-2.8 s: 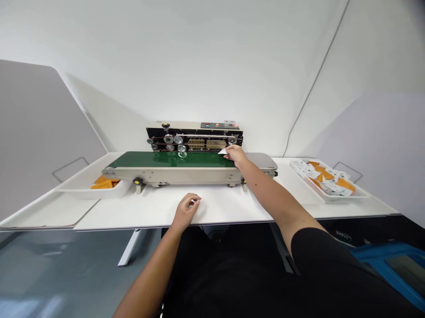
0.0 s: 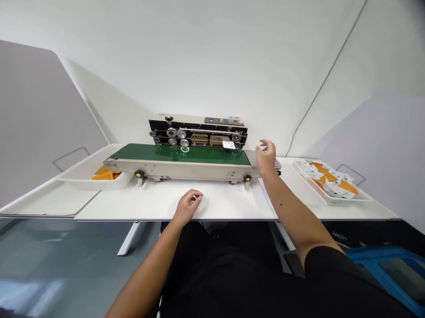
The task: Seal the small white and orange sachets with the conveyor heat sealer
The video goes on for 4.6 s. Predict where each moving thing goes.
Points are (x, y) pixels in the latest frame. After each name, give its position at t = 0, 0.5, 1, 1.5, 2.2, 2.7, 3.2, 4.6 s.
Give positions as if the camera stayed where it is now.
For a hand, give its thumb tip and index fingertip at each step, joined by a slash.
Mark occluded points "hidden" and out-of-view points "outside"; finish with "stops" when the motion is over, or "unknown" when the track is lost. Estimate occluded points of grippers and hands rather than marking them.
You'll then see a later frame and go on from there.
bunch of white sachets: hidden hidden hidden (315, 171) (326, 178) (327, 180) (323, 178) (335, 152)
left hand: (200, 197)/(202, 197) (202, 196)/(203, 197) (203, 196)/(204, 197) (204, 196)/(204, 197) (208, 196)/(207, 198) stops
right hand: (258, 148)/(260, 142) (262, 170)/(265, 162) (293, 164)/(293, 160) (278, 185)/(277, 180) (320, 182)/(326, 177) (320, 188)/(322, 177) (319, 188)/(321, 181) (322, 154)/(326, 152)

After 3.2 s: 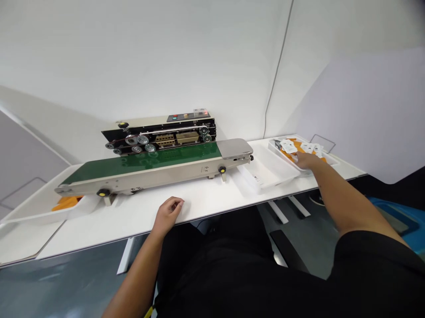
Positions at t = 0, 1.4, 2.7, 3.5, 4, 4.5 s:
bunch of white sachets: (294, 155) (292, 130) (190, 197) (193, 187) (194, 187) (188, 189)
left hand: (182, 203)/(183, 204) (181, 204)/(183, 207) (191, 208)/(190, 194) (185, 206)/(190, 192) (184, 207)/(189, 192) (185, 210)/(187, 191)
right hand: (293, 166)/(295, 158) (283, 133)/(288, 130) (190, 212)/(188, 192) (211, 205)/(200, 193) (214, 194)/(205, 190) (209, 208)/(198, 193)

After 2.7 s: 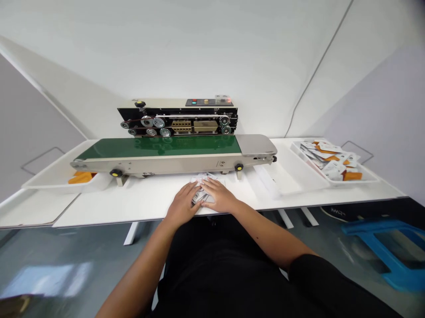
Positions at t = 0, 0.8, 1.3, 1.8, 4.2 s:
right hand: (200, 206)/(199, 184) (223, 202)/(212, 187) (227, 191)/(218, 185) (220, 204)/(210, 187) (222, 194)/(218, 179)

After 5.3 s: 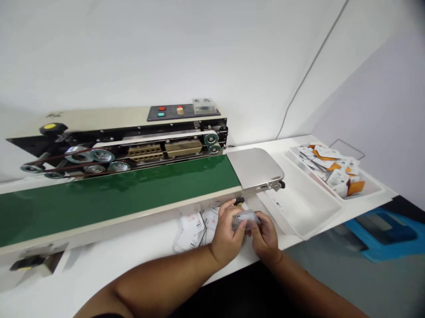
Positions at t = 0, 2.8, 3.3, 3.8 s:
small white sachet: (246, 220) (234, 235) (234, 236) (231, 226)
left hand: (244, 220)/(244, 212) (231, 238)/(229, 218) (230, 240)/(222, 227) (228, 238)/(220, 231)

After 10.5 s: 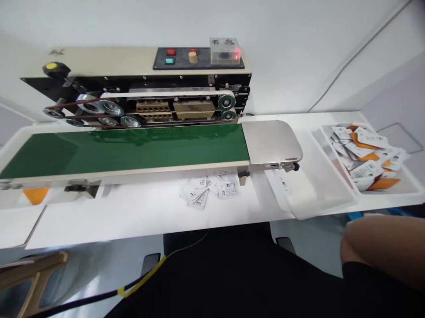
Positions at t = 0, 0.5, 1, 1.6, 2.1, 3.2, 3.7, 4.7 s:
small white sachet: (228, 188) (228, 188) (228, 188) (228, 188) (228, 188) (228, 188) (228, 190) (241, 191)

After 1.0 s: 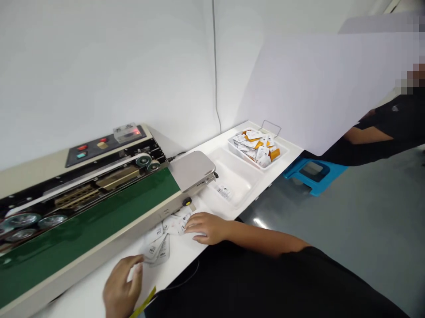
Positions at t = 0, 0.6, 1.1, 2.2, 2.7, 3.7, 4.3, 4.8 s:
small white sachet: (185, 220) (185, 220) (185, 220) (185, 220) (187, 226) (196, 218) (198, 218) (200, 217)
right hand: (192, 242)/(184, 235) (190, 249)/(179, 228) (190, 248)/(180, 227) (192, 244)/(184, 224) (200, 228)/(190, 231) (200, 223)/(199, 218) (201, 223)/(199, 215) (203, 221)/(201, 215)

